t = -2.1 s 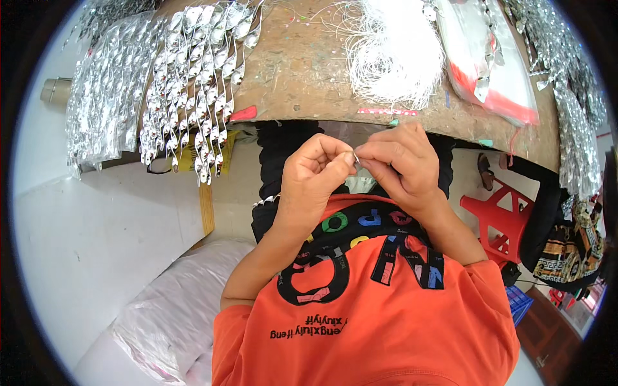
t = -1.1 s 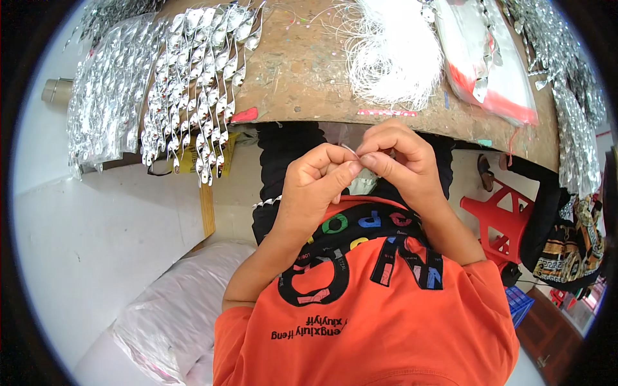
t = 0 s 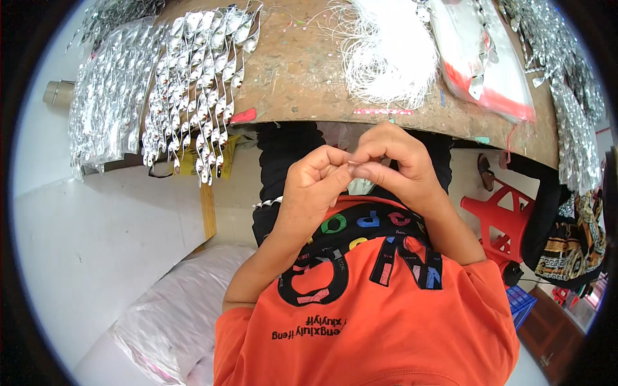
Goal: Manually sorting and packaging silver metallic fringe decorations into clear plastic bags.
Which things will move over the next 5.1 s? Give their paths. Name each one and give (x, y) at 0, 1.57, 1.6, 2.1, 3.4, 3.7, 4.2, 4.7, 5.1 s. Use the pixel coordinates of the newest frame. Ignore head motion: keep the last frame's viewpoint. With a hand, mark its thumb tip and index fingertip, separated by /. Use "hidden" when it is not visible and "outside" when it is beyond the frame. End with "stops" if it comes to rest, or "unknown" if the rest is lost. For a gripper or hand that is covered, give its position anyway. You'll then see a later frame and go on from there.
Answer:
silver spiral strip with string: (314, 183) (150, 83) (150, 83) hidden hidden hidden hidden hidden hidden
left hand: (352, 165)/(354, 166) (172, 47)/(164, 43) (166, 60)/(159, 56) (195, 175)/(184, 170) (174, 151)/(161, 138) (194, 190)/(183, 182) (209, 178)/(205, 163) (214, 177)/(213, 162) (229, 175)/(225, 160)
right hand: (360, 170)/(359, 160) (447, 143)/(443, 139) (447, 139)/(443, 135) (454, 130)/(452, 120) (248, 111)/(229, 103) (236, 109)/(214, 108) (240, 102)/(219, 104) (247, 101)/(232, 100) (237, 109)/(218, 103)

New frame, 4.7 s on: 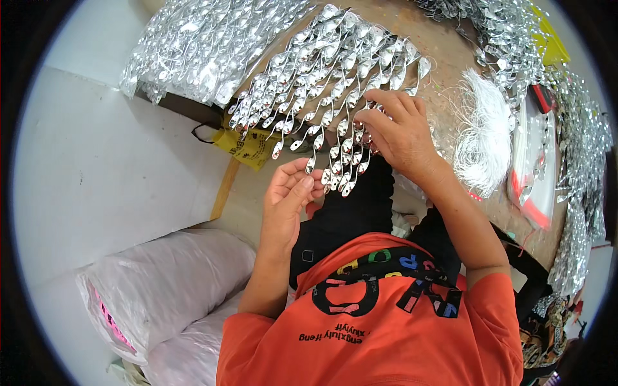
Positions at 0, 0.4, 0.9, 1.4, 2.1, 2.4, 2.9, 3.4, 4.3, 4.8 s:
bunch of silver spiral strips: (326, 85) (329, 83) (331, 84) (336, 83) (342, 85) (341, 86) (359, 92) (362, 91) (358, 94) (357, 94)
left hand: (306, 179)/(305, 162) (323, 184)/(319, 167) (321, 181)/(318, 164) (277, 158)/(264, 147) (275, 167)/(270, 156) (254, 148)/(242, 139) (319, 163)/(317, 151) (323, 165)/(317, 149) (276, 136)/(275, 134) (283, 141)/(283, 142)
right hand: (375, 128)/(366, 121) (364, 130)/(356, 116) (346, 139)/(340, 119) (346, 130)/(343, 119) (336, 128)/(332, 115) (304, 109)/(299, 96) (355, 117)/(356, 110) (339, 119)/(329, 103) (342, 119)/(338, 105) (332, 125)/(321, 104)

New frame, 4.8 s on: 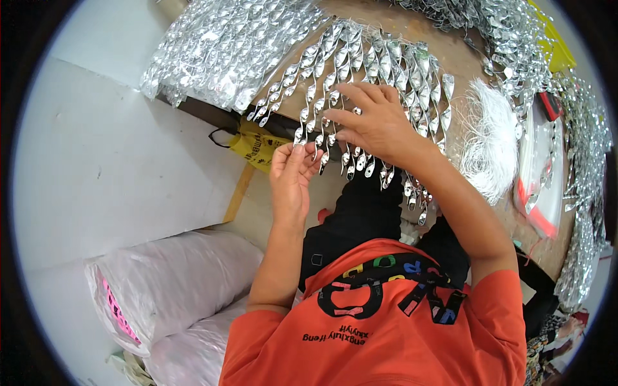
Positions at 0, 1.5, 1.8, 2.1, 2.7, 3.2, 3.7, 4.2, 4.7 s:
bunch of silver spiral strips: (370, 104) (377, 103) (379, 103) (378, 102) (396, 97) (401, 102) (399, 110) stops
silver spiral strip: hidden hidden hidden hidden hidden hidden (417, 97) (425, 105) (436, 103)
left hand: (298, 147)/(297, 148) (304, 89)/(302, 72) (306, 85)/(299, 69) (326, 106)/(319, 82) (362, 113)/(352, 78) (386, 127)/(374, 97) (397, 121)/(391, 92) (388, 117)/(382, 84) (401, 120)/(388, 86)
right hand: (344, 133)/(334, 113) (423, 142)/(430, 108) (415, 148)/(427, 117) (402, 130)/(416, 102) (396, 103)/(417, 72) (406, 97)/(415, 70) (410, 96)/(418, 77) (413, 96)/(411, 94) (419, 79)/(422, 94)

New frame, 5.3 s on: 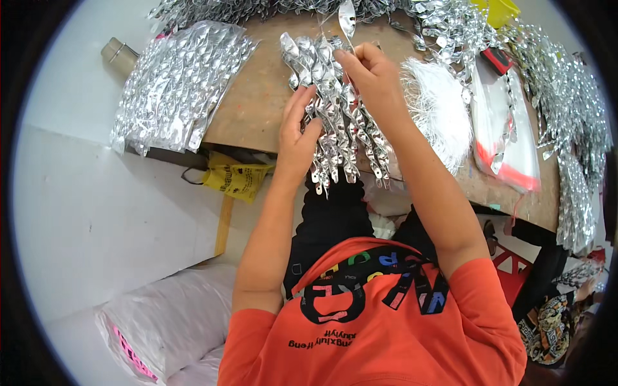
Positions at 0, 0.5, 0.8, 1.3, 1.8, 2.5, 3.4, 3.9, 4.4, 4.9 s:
bunch of silver spiral strips: (330, 111) (338, 110) (340, 111) (339, 110) (341, 111) (345, 117) (346, 117) (343, 118) (346, 119) (352, 119)
silver spiral strip with string: (215, 91) (215, 91) (215, 91) (215, 91) (215, 91) (215, 91) (231, 105) (260, 107) stops
silver spiral strip: (365, 87) (417, 83) (406, 101) (393, 75) (370, 93) (375, 92) hidden hidden hidden hidden
left hand: (317, 121)/(313, 91) (323, 117)/(314, 93) (329, 117)/(315, 93) (326, 117)/(313, 92) (330, 113)/(313, 88) (333, 115)/(323, 90) (235, 121)/(232, 114) (300, 112)/(280, 85) (336, 82)/(312, 63) (335, 98)/(322, 79)
right hand: (343, 50)/(352, 67) (408, 48)/(406, 65) (402, 104)/(413, 102) (382, 82)/(394, 84) (362, 91)/(371, 86) (372, 99)/(382, 96) (380, 111)/(379, 89) (351, 118)/(362, 90) (364, 25)/(361, 24) (332, 19)/(326, 37)

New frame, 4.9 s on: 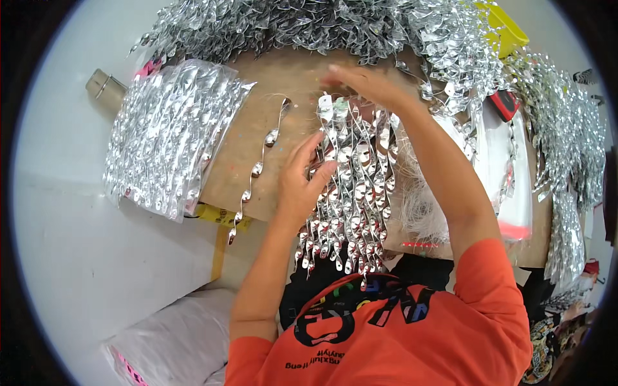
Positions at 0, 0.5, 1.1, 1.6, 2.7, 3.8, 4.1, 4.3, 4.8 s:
bunch of silver spiral strips: (350, 183) (346, 191) (348, 194) (346, 193) (347, 195) (345, 199) (332, 194) (336, 190) (336, 190)
left hand: (332, 163)/(320, 137) (325, 160)/(311, 135) (327, 148)/(315, 125) (327, 142)/(316, 120) (341, 181)/(329, 148) (327, 192)/(320, 160) (310, 191)/(302, 161) (300, 199)/(293, 169) (320, 253)/(309, 214)
right hand: (333, 67)/(324, 82) (323, 102)/(320, 101) (408, 115)/(391, 105) (359, 298)/(350, 280) (349, 242)/(362, 203) (343, 247)/(351, 210) (417, 225)/(425, 202) (496, 190)/(501, 177) (508, 211)/(514, 196)

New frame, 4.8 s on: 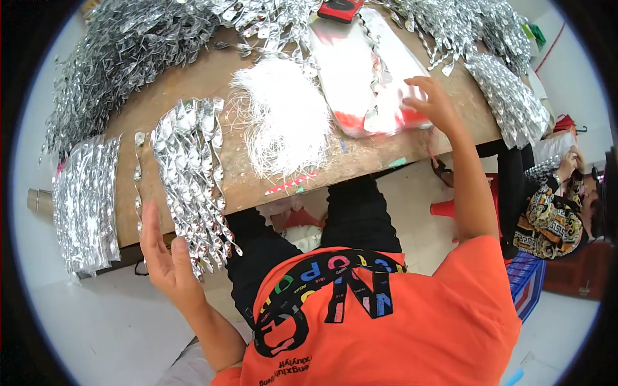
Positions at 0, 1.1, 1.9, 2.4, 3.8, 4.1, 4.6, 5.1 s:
clear plastic bag with red strip: (372, 77) (378, 38) (300, 226) (218, 245) (150, 257) (135, 292) (195, 298) (202, 308)
silver spiral strip: (378, 68) hidden (325, 47) (322, 50) (388, 76) stops
left hand: (174, 237)/(149, 209) (238, 231)/(228, 206) (253, 260)/(252, 231) (202, 295)/(192, 267) (109, 297)/(84, 270) (119, 362)/(92, 348) (195, 343)/(178, 326) (235, 335)/(226, 326)
right hand: (406, 100)/(404, 82) (430, 56)/(429, 55) (329, 66)/(320, 59) (335, 48)/(329, 46) (246, 287)/(193, 266) (251, 309)/(225, 296) (225, 290)/(224, 289) (226, 304)/(226, 303)

